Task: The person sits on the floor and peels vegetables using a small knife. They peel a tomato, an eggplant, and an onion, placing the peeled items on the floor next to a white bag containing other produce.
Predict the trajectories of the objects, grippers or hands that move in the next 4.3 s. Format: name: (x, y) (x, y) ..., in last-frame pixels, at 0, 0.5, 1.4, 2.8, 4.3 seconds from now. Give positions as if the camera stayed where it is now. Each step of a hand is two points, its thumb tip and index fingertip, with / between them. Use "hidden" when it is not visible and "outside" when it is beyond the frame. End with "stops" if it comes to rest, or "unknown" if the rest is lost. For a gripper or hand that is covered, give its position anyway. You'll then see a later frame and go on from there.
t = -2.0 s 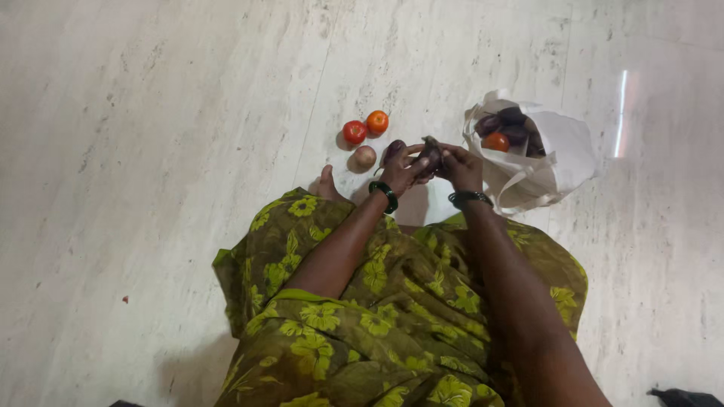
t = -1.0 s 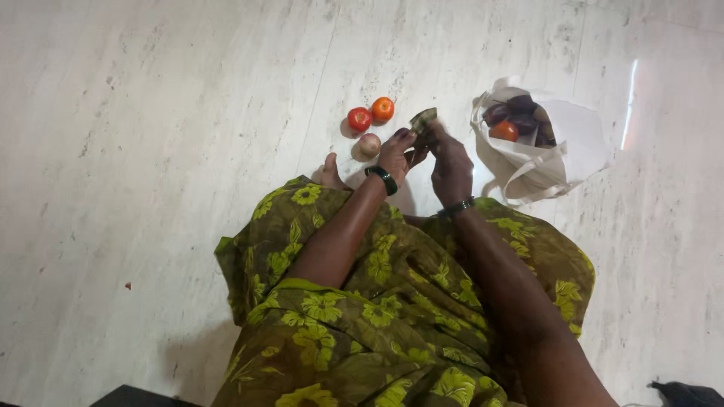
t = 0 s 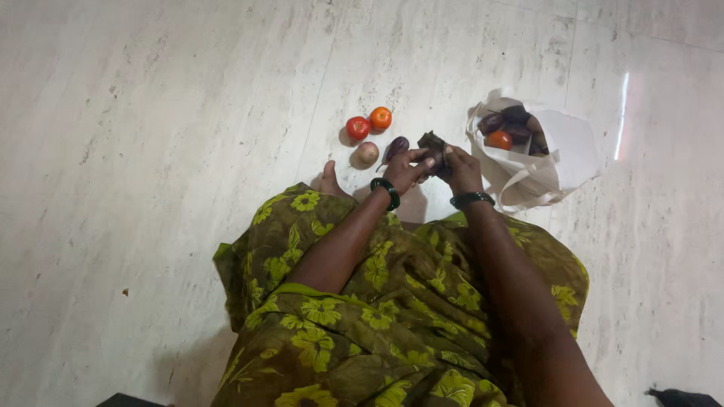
small dark green checked cloth: (434, 146) (434, 143) (437, 142) (428, 158) (482, 130)
round dark purple eggplant: (431, 162) (427, 159) (432, 157) (391, 125) (340, 152)
left hand: (431, 161)/(432, 153) (434, 171)/(429, 144) (434, 159)/(431, 150) (396, 126)/(390, 111) (418, 211)/(415, 193)
right hand: (449, 146)/(439, 144) (442, 146)/(435, 145) (449, 145)/(445, 141) (442, 155)/(437, 154) (486, 134)/(485, 123)

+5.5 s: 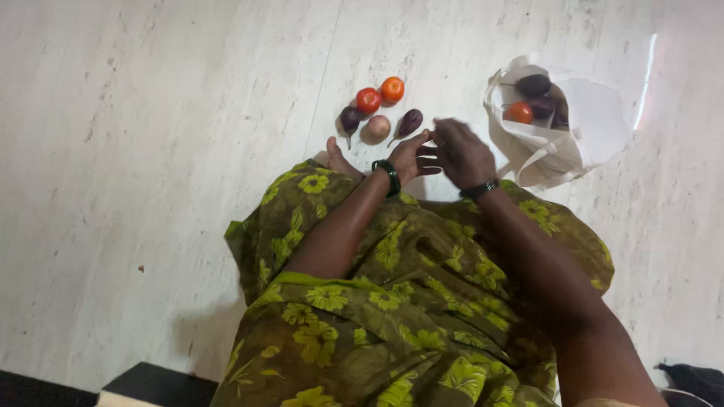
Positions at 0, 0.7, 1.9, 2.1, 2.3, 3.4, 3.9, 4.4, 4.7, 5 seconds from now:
small dark green checked cloth: hidden (474, 139) (439, 131) (437, 129) (439, 129) (433, 133) (438, 130) (447, 135) (428, 133) (447, 133)
small oval purple eggplant: hidden (432, 140) (431, 138) (427, 138) (427, 142) (426, 151) (430, 140) (436, 140) (420, 151) (434, 137)
left hand: (426, 132)/(436, 136) (428, 139)/(428, 130) (434, 150)/(430, 125) (434, 148)/(429, 122) (432, 147)/(429, 122) (428, 138)/(432, 134) (429, 138)/(432, 131) (432, 141)/(433, 132) (421, 135)/(428, 129) (432, 139)/(433, 134)
right hand: (439, 147)/(437, 121) (481, 138)/(488, 124) (448, 141)/(442, 125) (444, 148)/(433, 132) (443, 149)/(432, 134) (446, 145)/(439, 133) (447, 142)/(444, 128) (454, 139)/(449, 132) (438, 151)/(430, 139) (452, 136)/(450, 126)

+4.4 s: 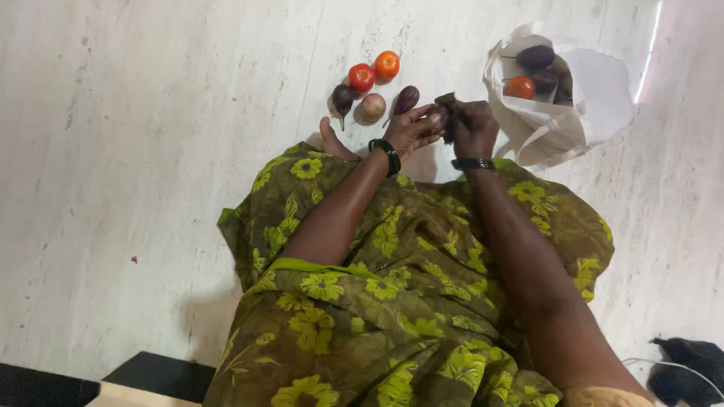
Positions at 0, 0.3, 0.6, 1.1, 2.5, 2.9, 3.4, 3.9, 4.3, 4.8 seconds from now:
small dark green checked cloth: (448, 111) (429, 109) (448, 108) (449, 107) (430, 112) (447, 118) (426, 112) (424, 122) (444, 112) (445, 111)
small oval purple eggplant: (437, 116) (421, 129) (434, 114) (434, 115) (422, 125) (431, 116) (417, 126) (419, 111) (428, 114) (428, 116)
left hand: (433, 118)/(434, 108) (421, 112)/(428, 106) (432, 116)/(434, 110) (432, 119)/(437, 108) (424, 112)/(428, 104) (430, 115)/(431, 106) (419, 110)/(424, 104) (415, 112)/(417, 101) (425, 111)/(430, 104) (425, 110)/(431, 108)
right hand: (456, 115)/(450, 108) (440, 129)/(431, 116) (454, 112)/(452, 101) (451, 113)/(448, 104) (436, 131)/(430, 112) (450, 119)/(446, 112) (434, 132)/(428, 112) (422, 135)/(421, 117) (443, 116)/(444, 106) (446, 116)/(444, 111)

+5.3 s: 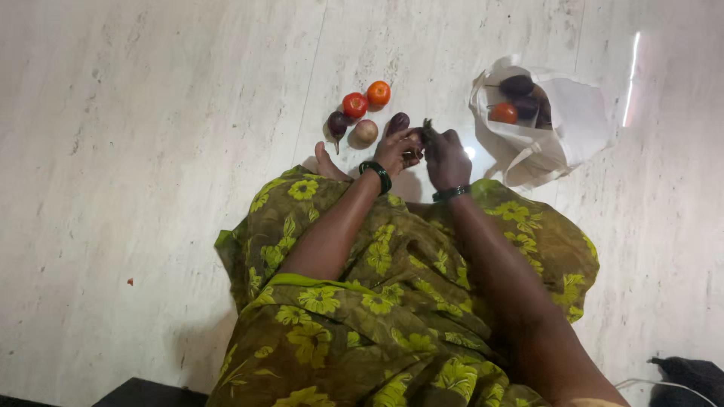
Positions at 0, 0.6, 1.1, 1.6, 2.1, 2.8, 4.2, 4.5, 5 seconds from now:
small dark green checked cloth: (428, 132) (428, 132) (419, 139) (413, 141) (415, 143) (412, 144) (433, 126) (432, 126) (450, 122)
small oval purple eggplant: (415, 140) (417, 143) (410, 144) (404, 143) (406, 142) (405, 138) (421, 136) (420, 133) (423, 104)
left hand: (416, 140)/(420, 129) (413, 134)/(420, 130) (409, 134)/(413, 129) (405, 129)/(411, 125) (410, 131)/(416, 128) (406, 132)/(406, 127) (422, 129)/(424, 125) (419, 128)/(422, 123) (432, 110)/(426, 90)
right hand: (431, 147)/(428, 132) (430, 147)/(428, 129) (423, 155)/(419, 136) (416, 156)/(410, 139) (416, 159)/(414, 144) (416, 158)/(409, 143) (433, 136)/(432, 126) (433, 141)/(431, 127) (457, 124)/(457, 120)

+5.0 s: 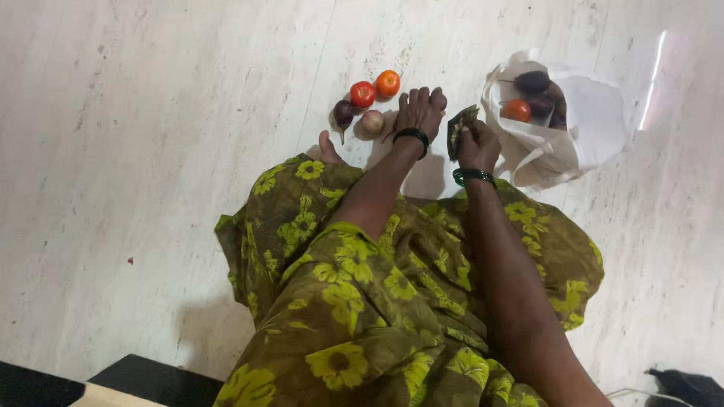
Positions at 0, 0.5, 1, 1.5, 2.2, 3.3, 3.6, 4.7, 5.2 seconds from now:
small dark green checked cloth: (459, 127) (458, 127) (457, 134) (453, 136) (435, 146) (522, 107) (538, 110) (547, 115) (552, 117)
round dark purple eggplant: (343, 113) hidden hidden hidden (429, 100) (428, 99) (432, 105) (448, 129) (448, 129)
small oval purple eggplant: (432, 107) (448, 141) stops
slender purple eggplant: (407, 120) (407, 120) (407, 120) (407, 120) hidden hidden (406, 110) (437, 141) (437, 141)
left hand: (442, 114)/(437, 93) (368, 89)/(354, 66) (356, 108)/(335, 97) (365, 111)/(343, 86) (433, 107)/(424, 84) (437, 101)/(424, 81) (452, 103)/(433, 83) outside (256, 164)/(284, 112)
right hand: (466, 129)/(466, 126) (466, 127)/(467, 127) (464, 134)/(463, 132) (458, 135)/(459, 131) (440, 141)/(443, 125) (520, 106)/(521, 96) (537, 107)/(541, 106) (525, 144)/(543, 142) (535, 131)/(542, 124)

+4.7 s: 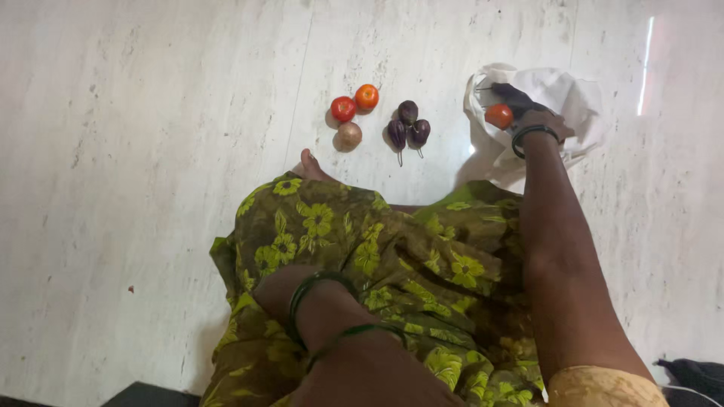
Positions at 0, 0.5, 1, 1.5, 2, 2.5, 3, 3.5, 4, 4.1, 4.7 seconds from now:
small dark green checked cloth: (536, 89) (541, 90) (529, 93) (505, 72) (466, 123) (477, 122) (425, 133) (432, 135) (425, 139) (438, 138) (443, 142)
light brown potato: hidden hidden (495, 99) (480, 77) (438, 141) (434, 139) (416, 143) (422, 149) (419, 152) (428, 154) (425, 140)
left hand: outside (219, 165)/(247, 114) (374, 181)/(375, 164) (466, 279)/(458, 251) (432, 140)/(440, 156) (429, 127)/(432, 136) (405, 124)/(413, 136) (416, 127)/(426, 143) (411, 127)/(420, 145) (419, 133)/(427, 150) (430, 134)/(426, 145)
right hand: (519, 122)/(539, 117) (525, 107)/(532, 99) (519, 92)/(512, 95) (506, 71)/(501, 75) (456, 131)/(454, 127) (472, 128)/(473, 123) (435, 145)/(430, 135) (439, 148)/(434, 138) (435, 154)/(428, 142) (443, 148)/(437, 141) (441, 149)/(436, 139)

